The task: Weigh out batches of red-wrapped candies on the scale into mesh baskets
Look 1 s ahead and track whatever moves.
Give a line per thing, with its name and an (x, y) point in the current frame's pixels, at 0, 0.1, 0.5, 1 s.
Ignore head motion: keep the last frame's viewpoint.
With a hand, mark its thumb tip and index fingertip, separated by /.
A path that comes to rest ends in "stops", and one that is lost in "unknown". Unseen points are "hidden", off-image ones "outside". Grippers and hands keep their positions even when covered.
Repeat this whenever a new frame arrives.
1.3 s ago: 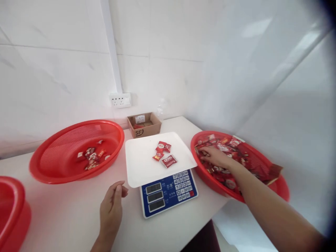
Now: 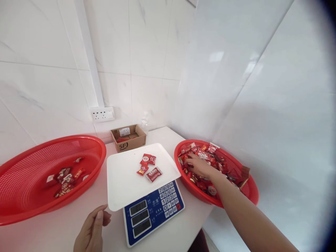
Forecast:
large red and gold packet: hidden hidden (184, 159) (159, 163)

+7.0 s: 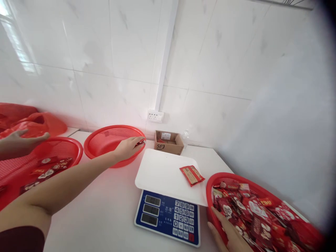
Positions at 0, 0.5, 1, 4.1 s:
handful of red-wrapped candies: (140, 143) (122, 150) (120, 157) hidden
left hand: (144, 144)/(145, 140) (126, 148)/(126, 144) (183, 187)/(189, 166) (124, 179)/(128, 173)

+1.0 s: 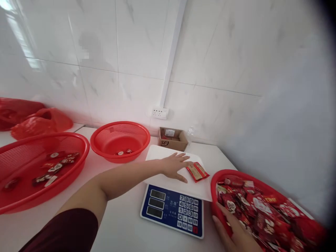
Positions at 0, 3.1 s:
left hand: (187, 181)/(193, 162) (130, 173)/(133, 168)
right hand: (217, 216)/(215, 204) (247, 190)/(238, 182)

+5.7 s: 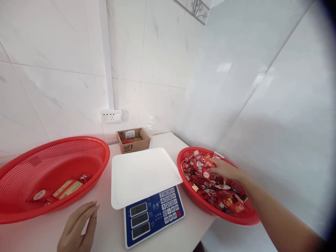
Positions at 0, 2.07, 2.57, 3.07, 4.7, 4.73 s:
right hand: (209, 170)/(210, 169) (189, 163)/(186, 157) (205, 177)/(201, 174) unknown

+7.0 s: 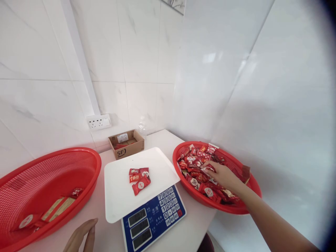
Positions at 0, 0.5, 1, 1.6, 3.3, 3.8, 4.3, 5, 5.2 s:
red candy with oval label: (209, 193) (208, 188) (201, 171) (153, 180) stops
small red wrapped candy: hidden hidden hidden hidden hidden hidden (197, 168) (149, 166) (149, 167)
right hand: (205, 168)/(203, 169) (209, 190)/(199, 185) (200, 171)/(194, 168) (141, 159)/(139, 153) (177, 165)/(174, 160) (205, 183)/(201, 181) (196, 170)/(193, 167) (152, 166)/(147, 165) (154, 165)/(149, 166)

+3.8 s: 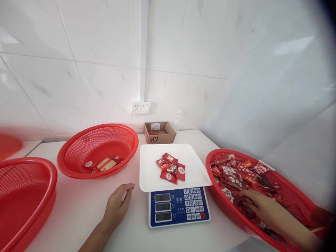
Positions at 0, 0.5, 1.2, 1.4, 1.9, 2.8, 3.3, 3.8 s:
small orange-red candy: (165, 167) (165, 167) (165, 167) (165, 167) (165, 167) (165, 167) (181, 155) hidden
small red wrapped candy: hidden (238, 179) (180, 158) (179, 159) stops
right hand: (243, 199)/(237, 195) (237, 180)/(231, 176) (183, 159)/(178, 157) (184, 158)/(178, 158) (181, 155)/(176, 156) (178, 152)/(177, 154) (182, 152)/(184, 155) (165, 166)/(159, 164)

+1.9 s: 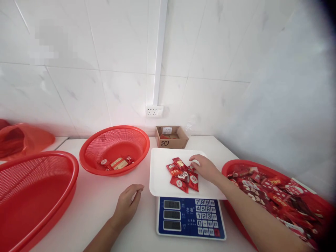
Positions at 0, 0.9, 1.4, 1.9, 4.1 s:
small orange-red candy: (176, 172) (176, 172) (194, 161) hidden hidden
right hand: (193, 162)/(188, 162) (190, 158)/(189, 161) (195, 159)/(197, 162) (176, 171)/(170, 169) unknown

